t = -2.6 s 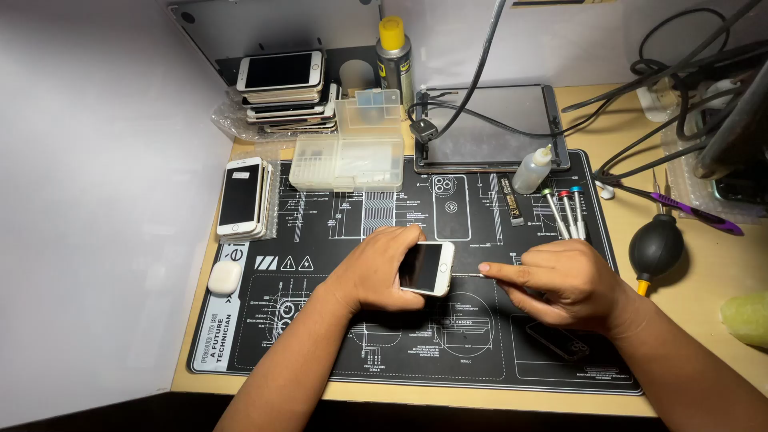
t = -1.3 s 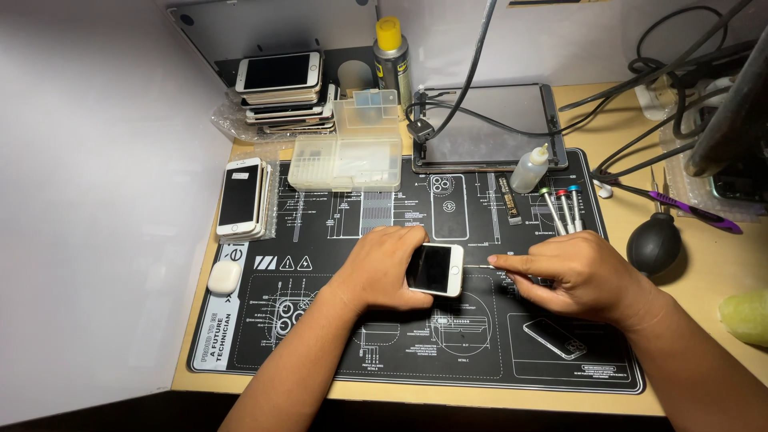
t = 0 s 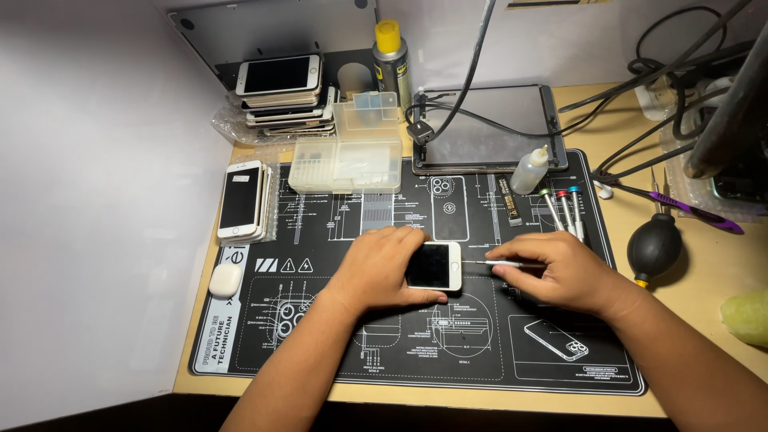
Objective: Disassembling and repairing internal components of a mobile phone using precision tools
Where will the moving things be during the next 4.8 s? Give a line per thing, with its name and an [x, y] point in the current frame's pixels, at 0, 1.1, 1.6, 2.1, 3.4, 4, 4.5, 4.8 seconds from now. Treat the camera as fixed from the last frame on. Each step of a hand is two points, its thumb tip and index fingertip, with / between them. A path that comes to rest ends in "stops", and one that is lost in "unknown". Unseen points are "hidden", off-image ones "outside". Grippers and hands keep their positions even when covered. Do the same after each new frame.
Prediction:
slim silver precision screwdriver: [506, 263] [506, 262] [499, 262] [509, 263] [496, 261] [506, 262] [512, 263] [504, 239]
right hand: [497, 266]/[488, 260] [498, 270]/[486, 253] [503, 258]/[487, 256] [500, 267]/[486, 255] [507, 256]/[488, 253] [502, 271]/[488, 256] [506, 268]/[491, 261] [519, 246]/[488, 237]

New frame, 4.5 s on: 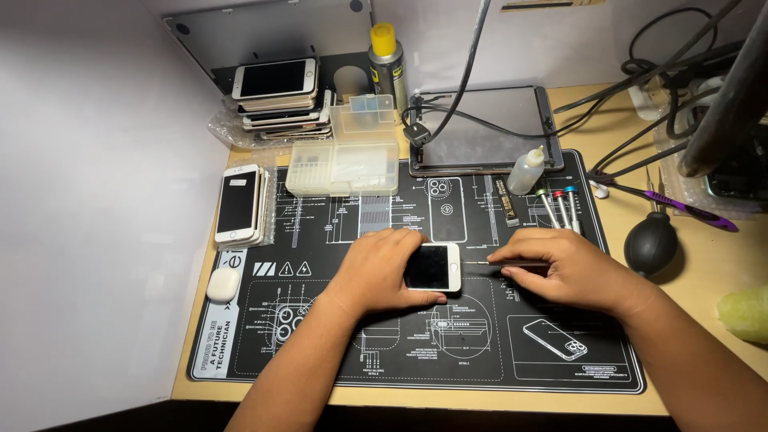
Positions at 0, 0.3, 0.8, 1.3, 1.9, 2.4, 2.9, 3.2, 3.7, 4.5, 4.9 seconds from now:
slim silver precision screwdriver: [510, 264] [501, 240] [494, 255] [494, 254] [487, 255] [498, 230] [462, 201] [472, 201] [480, 241] [562, 231] [549, 228]
right hand: [504, 269]/[489, 262] [516, 247]/[486, 239] [466, 267]/[462, 264] [467, 267]/[464, 269] [466, 271]/[471, 272] [483, 247]/[488, 248] [471, 213]/[475, 214] [479, 209]/[473, 210] [491, 245]/[472, 229] [571, 247]/[576, 236] [552, 245]/[562, 242]

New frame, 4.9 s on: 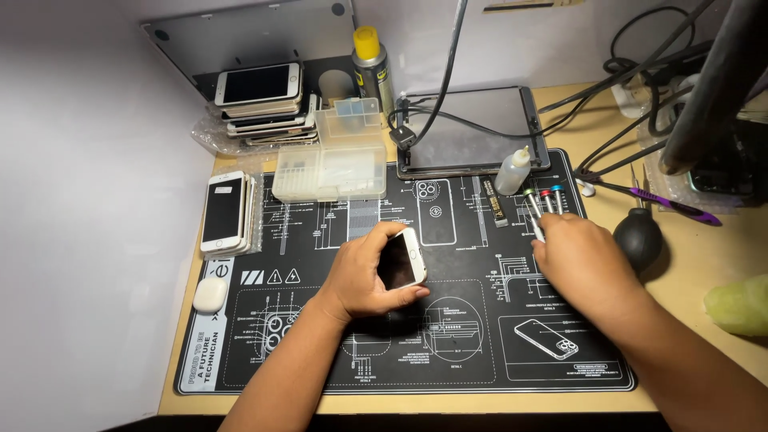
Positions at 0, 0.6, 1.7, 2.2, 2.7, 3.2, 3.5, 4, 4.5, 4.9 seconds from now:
white smartphone under repair: [402, 259] [402, 259] [427, 256] [431, 257] [431, 258] [429, 267] [432, 258] [422, 267] stops
slim silver precision screwdriver: [536, 228] [525, 199] [528, 218] stops
flat dark metal pry tool: [494, 203] [494, 203] [486, 228] [478, 235] [477, 238] [481, 257] [483, 252] [456, 252] [457, 265] [461, 269]
left hand: [423, 291]/[407, 234] [425, 294]/[408, 233] [455, 271]/[423, 228] [456, 270]/[426, 230] [458, 272]/[427, 231] [454, 277]/[418, 247] [463, 271]/[420, 228] [441, 267]/[415, 255] [411, 272]/[415, 254] [407, 272]/[412, 257]
right hand: [540, 244]/[549, 241] [521, 216]/[532, 211] [474, 241]/[466, 227] [471, 245]/[465, 238] [468, 246]/[464, 242] [464, 267]/[460, 257] [464, 264]/[461, 254] [436, 260]/[435, 251] [440, 273]/[437, 259] [442, 275]/[444, 262]

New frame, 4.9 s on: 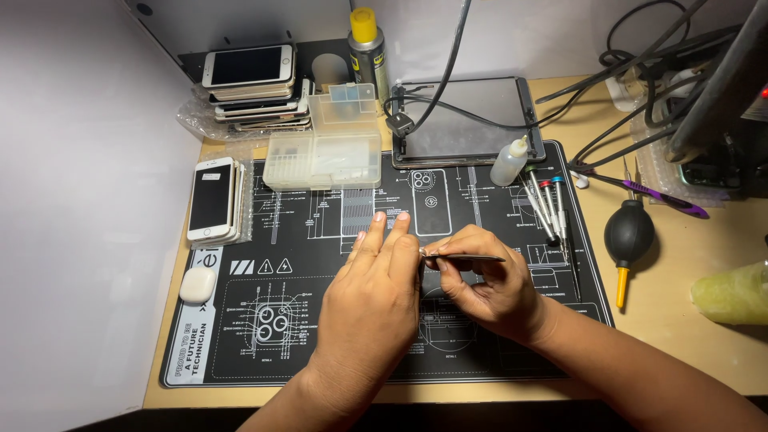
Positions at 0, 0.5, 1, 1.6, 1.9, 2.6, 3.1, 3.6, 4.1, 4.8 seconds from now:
white smartphone under repair: [421, 258] [421, 259] [422, 262] [422, 268] [422, 270] [416, 269] [415, 262] [420, 275] [411, 266] [414, 268]
flat dark metal pry tool: [466, 257] [467, 256] [464, 264] [458, 275] [457, 277] [443, 274] [483, 211] [472, 213] stops
left hand: [406, 261]/[411, 247] [411, 260]/[412, 247] [409, 264]/[412, 249] [411, 262]/[412, 249] [410, 263]/[414, 251] [409, 261]/[407, 256] [405, 255]/[405, 249] [410, 264]/[412, 261] [394, 249]/[402, 245] [402, 261]/[406, 257]
right hand: [441, 265]/[444, 251] [444, 266]/[445, 253] [441, 273]/[441, 256] [438, 279]/[436, 266] [439, 285]/[433, 268] [435, 288]/[426, 274] [491, 229]/[489, 204] [440, 292]/[422, 259] [434, 283]/[421, 268] [438, 283]/[420, 276]

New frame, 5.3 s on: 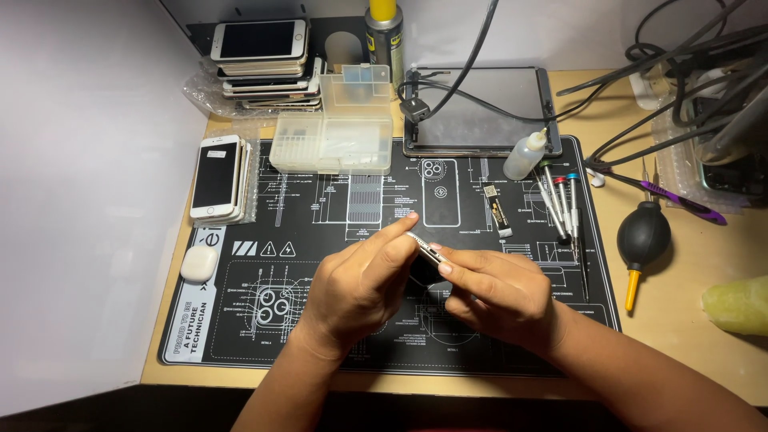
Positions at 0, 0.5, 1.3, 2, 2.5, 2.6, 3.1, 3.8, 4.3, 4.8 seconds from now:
white smartphone under repair: [426, 260] [425, 262] [428, 259] [423, 241] [427, 244] [428, 246] [431, 254] stops
red-capped precision screwdriver: [565, 206] [565, 206] [565, 206] [565, 206] [565, 206] [565, 206] [565, 206] [565, 206] [565, 186] [546, 178]
left hand: [408, 249]/[415, 247] [399, 232]/[407, 240] [393, 243]/[395, 250] [417, 277]/[410, 216] [403, 282]/[410, 219] [400, 282]/[404, 221] [393, 279]/[399, 219] [392, 278]/[395, 224] stops
right hand: [449, 276]/[434, 269] [449, 286]/[438, 278] [461, 277]/[446, 274] [462, 252]/[473, 243] [470, 270]/[463, 220] [472, 279]/[466, 223] [473, 286]/[470, 234] [578, 201]/[581, 207] [567, 196]/[578, 200] [552, 192]/[565, 200]

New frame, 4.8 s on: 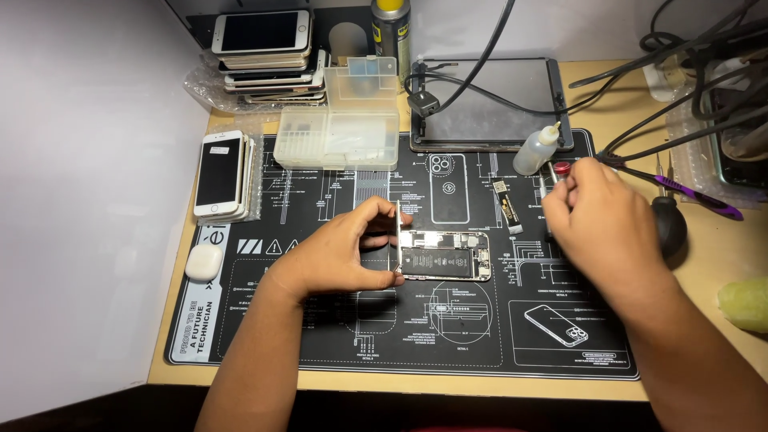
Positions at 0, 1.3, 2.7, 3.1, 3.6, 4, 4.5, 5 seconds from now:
red-capped precision screwdriver: [562, 175] [478, 230] [471, 234] [475, 230] [532, 183] [519, 188] [499, 216] [529, 195]
right hand: [565, 189]/[578, 198] [466, 237]/[470, 204] [471, 241]/[465, 211] [466, 240]/[468, 203] [512, 195]/[524, 163] [500, 185]/[512, 186] [478, 205]/[479, 202] [505, 183]/[511, 188]

